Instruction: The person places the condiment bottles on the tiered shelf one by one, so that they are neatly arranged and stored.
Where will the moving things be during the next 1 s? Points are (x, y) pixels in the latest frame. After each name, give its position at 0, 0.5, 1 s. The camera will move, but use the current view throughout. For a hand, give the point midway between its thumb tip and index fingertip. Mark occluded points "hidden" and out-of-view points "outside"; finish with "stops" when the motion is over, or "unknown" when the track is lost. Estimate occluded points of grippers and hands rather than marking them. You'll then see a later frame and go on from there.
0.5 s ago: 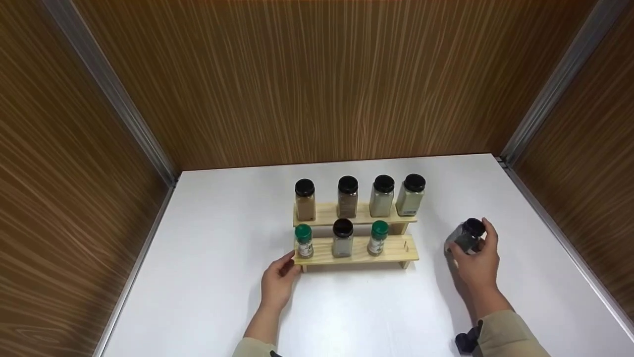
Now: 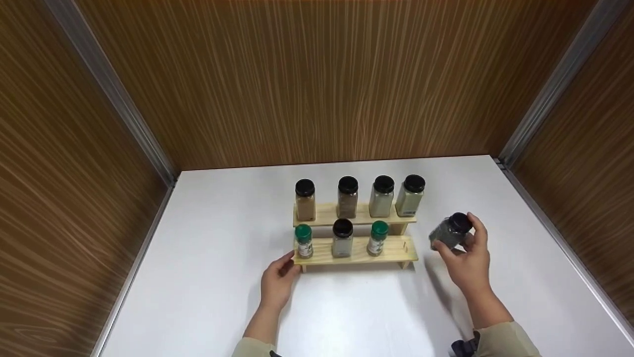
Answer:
black-capped glass jar of dark herbs: (451, 232) (425, 231) (412, 236)
right hand: (457, 226) (430, 226) (416, 230)

